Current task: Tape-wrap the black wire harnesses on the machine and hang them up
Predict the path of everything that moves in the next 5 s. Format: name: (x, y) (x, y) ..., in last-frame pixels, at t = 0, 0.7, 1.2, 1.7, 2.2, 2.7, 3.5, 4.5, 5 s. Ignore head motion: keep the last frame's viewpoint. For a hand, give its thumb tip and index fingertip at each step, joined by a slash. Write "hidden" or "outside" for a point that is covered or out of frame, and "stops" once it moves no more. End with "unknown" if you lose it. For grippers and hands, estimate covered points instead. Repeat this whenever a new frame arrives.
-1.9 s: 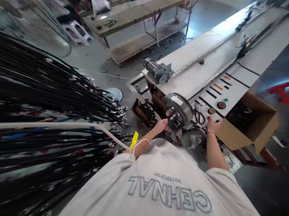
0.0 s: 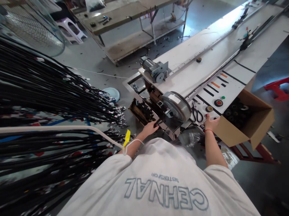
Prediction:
black wire harness: (165, 115) (169, 114) (168, 112) (168, 116) (170, 113) (169, 110) (170, 113) (189, 98) (192, 90)
left hand: (159, 126)/(158, 127) (164, 119)/(163, 124) (159, 124)/(158, 125) (158, 122)/(157, 127) (166, 120)/(164, 123) (155, 130)/(153, 132) (160, 121)/(160, 125) (162, 116)/(163, 120) (164, 112)/(166, 115)
right hand: (208, 114)/(219, 116) (208, 114)/(219, 116) (207, 113)/(219, 116) (207, 114)/(219, 117) (207, 114)/(220, 117) (207, 114)/(219, 116) (208, 113)/(219, 116) (207, 113)/(219, 115) (172, 88)/(173, 90)

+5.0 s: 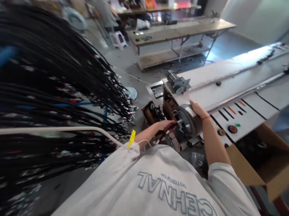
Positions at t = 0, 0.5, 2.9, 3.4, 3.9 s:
black wire harness: (208, 109) (207, 112) hidden (165, 132) (154, 131)
black scissors: (207, 129) (207, 125) hidden hidden (205, 135)
left hand: (176, 122)/(177, 125) (184, 130)/(179, 127) (162, 118)/(162, 115) (138, 137)/(143, 129) (174, 124)/(171, 129)
right hand: (189, 102)/(190, 104) (202, 127)/(201, 126) unknown

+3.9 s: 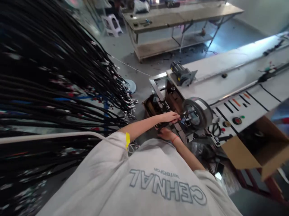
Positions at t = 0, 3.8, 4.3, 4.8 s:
right hand: (157, 135)/(157, 136) (121, 204)/(135, 190) unknown

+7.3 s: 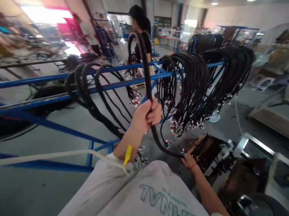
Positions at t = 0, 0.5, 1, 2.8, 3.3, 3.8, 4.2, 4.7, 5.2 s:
black wire harness: (149, 90) (183, 175) (216, 193) (214, 171) (224, 188) (234, 199) (237, 207) (242, 201) (239, 201)
right hand: (181, 160)/(181, 160) (226, 148)/(222, 143) outside (267, 205)/(262, 211) outside unknown

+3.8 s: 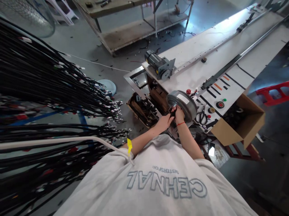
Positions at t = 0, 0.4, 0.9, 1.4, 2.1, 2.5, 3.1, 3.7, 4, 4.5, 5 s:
black wire harness: (169, 115) (172, 114) (169, 109) (169, 112) (166, 119) (172, 112) (170, 111) (168, 112) (168, 114) (161, 120) (157, 124)
dark metal sliding carriage plate: (221, 71) (221, 71) (221, 71) (221, 71) (221, 71) (221, 71) (216, 78) (210, 86) (213, 85) stops
left hand: (174, 117)/(172, 120) (173, 115)/(173, 114) (168, 109)/(167, 114) (169, 112)/(167, 117) (169, 119)/(168, 119) (179, 105)/(180, 107) (173, 108)/(174, 107) (176, 111)/(177, 109) (172, 114)/(167, 108) (164, 120)/(161, 123) (157, 128)/(154, 129)

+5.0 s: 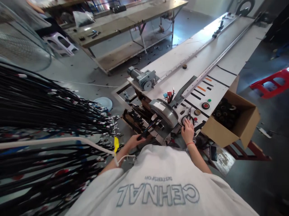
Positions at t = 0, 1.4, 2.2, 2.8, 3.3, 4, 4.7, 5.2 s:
black wire harness: (144, 133) (154, 126) (153, 125) (148, 131) (153, 125) (151, 130) (156, 123) (149, 130)
black scissors: (188, 118) (187, 112) stops
left hand: (145, 138)/(142, 139) (151, 126)/(150, 133) (151, 126)/(151, 132) (145, 136)/(146, 140) (152, 126)/(151, 132) (150, 137)/(147, 140) (152, 125)/(153, 130) (148, 137)/(147, 137)
right hand: (183, 126)/(181, 121) (198, 116)/(207, 119) stops

